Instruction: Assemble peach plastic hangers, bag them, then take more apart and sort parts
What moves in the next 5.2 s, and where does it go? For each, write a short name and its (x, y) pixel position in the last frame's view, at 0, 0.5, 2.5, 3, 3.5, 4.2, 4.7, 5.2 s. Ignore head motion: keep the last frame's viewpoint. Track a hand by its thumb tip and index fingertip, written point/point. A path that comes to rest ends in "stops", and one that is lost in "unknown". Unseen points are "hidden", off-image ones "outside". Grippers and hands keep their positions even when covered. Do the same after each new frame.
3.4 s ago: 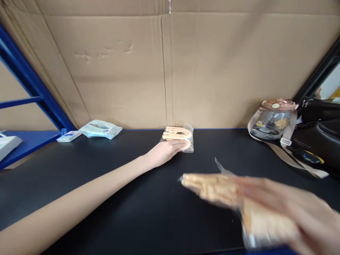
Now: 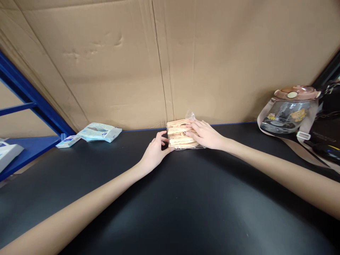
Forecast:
clear plastic hanger bag: (184, 131) (184, 132) (185, 129) (182, 124) (184, 155) (115, 123) (238, 130) (246, 126)
bunch of peach folding hangers: (181, 130) (182, 131) (183, 130) (180, 127) (180, 158) (193, 193) stops
left hand: (172, 148)/(169, 134) (182, 177)/(183, 156) (173, 124)/(172, 125) (168, 118)/(165, 110) (163, 136)/(171, 134) (85, 101)/(98, 97) (173, 117)/(168, 114) (167, 130)/(163, 128)
right hand: (186, 133)/(185, 127) (197, 179)/(188, 154) (204, 124)/(199, 125) (193, 115)/(190, 122) (190, 143)/(182, 133) (199, 148)/(202, 157) (247, 121)/(253, 104) (212, 127)/(206, 129)

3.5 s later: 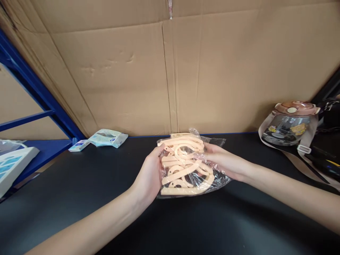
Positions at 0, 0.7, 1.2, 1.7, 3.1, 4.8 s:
clear plastic hanger bag: (189, 169) (130, 139) (240, 141) (247, 143) (247, 143) hidden
clear plastic hanger bag: (186, 135) (186, 135) (186, 135) (188, 146) (124, 160) (241, 139)
bunch of peach folding hangers: (184, 167) (195, 212) stops
bunch of peach folding hangers: (185, 150) (185, 150) (185, 150) (186, 146) (189, 178) (180, 170)
left hand: (169, 148)/(177, 146) (104, 117)/(115, 113) (178, 128)/(173, 125) (171, 138)/(168, 136) (109, 142)/(109, 126) unknown
right hand: (194, 157)/(186, 145) (202, 161)/(204, 168) (248, 133)/(255, 117) (215, 140)/(209, 140) (197, 158)/(196, 158) (191, 152)/(193, 153)

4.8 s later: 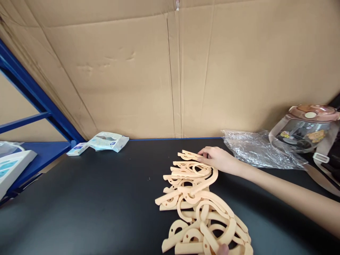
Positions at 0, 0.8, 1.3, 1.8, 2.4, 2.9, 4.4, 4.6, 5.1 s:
peach folding hanger: (205, 166) (201, 178) (223, 167) (212, 144) (211, 138) (232, 137) (172, 139) (168, 151) (192, 139)
peach folding hanger: hidden hidden (168, 190) (147, 198) stops
small peach hanger end piece: hidden hidden hidden (182, 132) (176, 143) (170, 150) hidden hidden hidden
peach hanger arm: hidden hidden hidden hidden hidden hidden (190, 128) (195, 126) (210, 152)
peach hanger hook: hidden hidden hidden (200, 157) (196, 143) (206, 123) (181, 143) (182, 148) (202, 162)
right hand: (197, 159)/(198, 159) (193, 166)/(192, 168) (204, 146)/(201, 149) (195, 135)/(194, 135) (197, 123)/(190, 127) (200, 111)/(198, 116) (197, 128)/(193, 132) (201, 128)/(199, 131) (196, 139)/(199, 139)

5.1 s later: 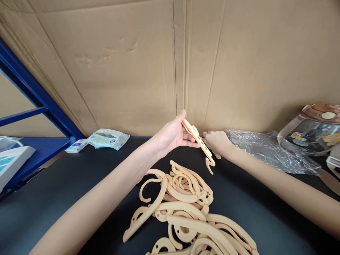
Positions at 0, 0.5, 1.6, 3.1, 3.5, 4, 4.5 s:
peach folding hanger: (198, 139) (201, 122) (218, 136) (203, 114) (197, 131) (198, 134) (217, 117)
peach hanger hook: (209, 165) (188, 121) (189, 144) (189, 148) stops
small peach hanger end piece: hidden (194, 157) (251, 175) (176, 136) (184, 149) (193, 155) (172, 138)
left hand: (185, 110)/(191, 128) (186, 108)/(183, 127) (196, 120)/(195, 133) (186, 117)/(190, 129) (192, 126)/(193, 135) (196, 132)/(197, 141) (179, 129)/(179, 134)
right hand: (200, 138)/(203, 138) (199, 125)/(195, 121) (206, 125)/(199, 121) (219, 111)/(221, 109) (202, 132)/(202, 134) (207, 137)/(200, 141) (215, 116)/(213, 122)

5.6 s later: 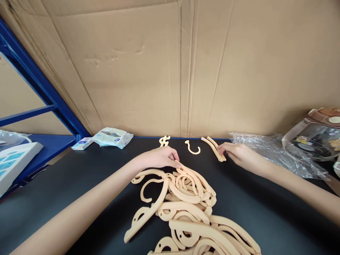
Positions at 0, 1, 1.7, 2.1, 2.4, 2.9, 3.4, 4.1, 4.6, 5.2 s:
peach folding hanger: (195, 178) (207, 163) (236, 159) (261, 162) (271, 146) (220, 134) (192, 128) (188, 141) (183, 148) (180, 143)
small peach hanger end piece: hidden (198, 134) (213, 159) (218, 180) (175, 142) hidden hidden hidden hidden hidden
peach hanger arm: hidden hidden hidden hidden hidden hidden (210, 122) (207, 132) (216, 134) (218, 148)
peach hanger hook: hidden (191, 171) (232, 168) (232, 149) (271, 124) (240, 157) (190, 138) (195, 148) hidden hidden
left hand: (182, 167)/(179, 165) (200, 128)/(199, 137) (205, 132)/(209, 148) (218, 151)/(221, 166) (178, 128)/(175, 135) (182, 118)/(188, 133) (197, 130)/(204, 130) (206, 138)/(206, 149) (195, 125)/(192, 143) (186, 122)/(186, 137)
right hand: (228, 151)/(221, 158) (203, 139)/(203, 146) (218, 139)/(211, 141) (216, 130)/(216, 132) (225, 111)/(220, 119) (245, 100)/(245, 102) (218, 124)/(217, 124) (215, 138)/(206, 136) (215, 135)/(217, 138) (208, 147)/(211, 140)

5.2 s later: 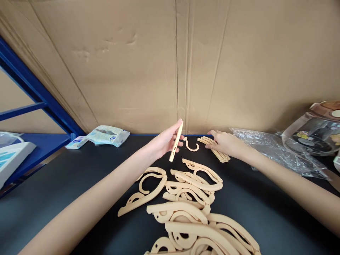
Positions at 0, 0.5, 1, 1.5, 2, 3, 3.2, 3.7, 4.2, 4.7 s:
peach folding hanger: (176, 141) (189, 142) (213, 121) (230, 158) (247, 147) (202, 127) (200, 131) (204, 138) (223, 118) (222, 137)
peach hanger arm: (217, 145) (226, 152) stops
peach hanger hook: hidden (181, 137) (192, 140) (200, 149) (201, 142) (190, 145) stops
small peach hanger end piece: hidden hidden (259, 164) (254, 196) (290, 171) (195, 142) (187, 149) (202, 158) (169, 139) (167, 144)
left hand: (183, 119)/(183, 134) (182, 129)/(186, 132) (195, 126)/(202, 132) (199, 133)/(203, 143) (201, 133)/(204, 141) (194, 130)/(194, 136) (193, 131)/(193, 139) (199, 134)/(198, 145) (172, 127)/(168, 134) (167, 133)/(162, 135)
right hand: (206, 144)/(209, 137) (199, 131)/(200, 142) (215, 120)/(209, 119) (211, 138)/(207, 139) (217, 127)/(216, 136) (212, 128)/(211, 129) (203, 134)/(206, 136) (210, 140)/(202, 139) (221, 115)/(217, 119) (228, 143)/(226, 146)

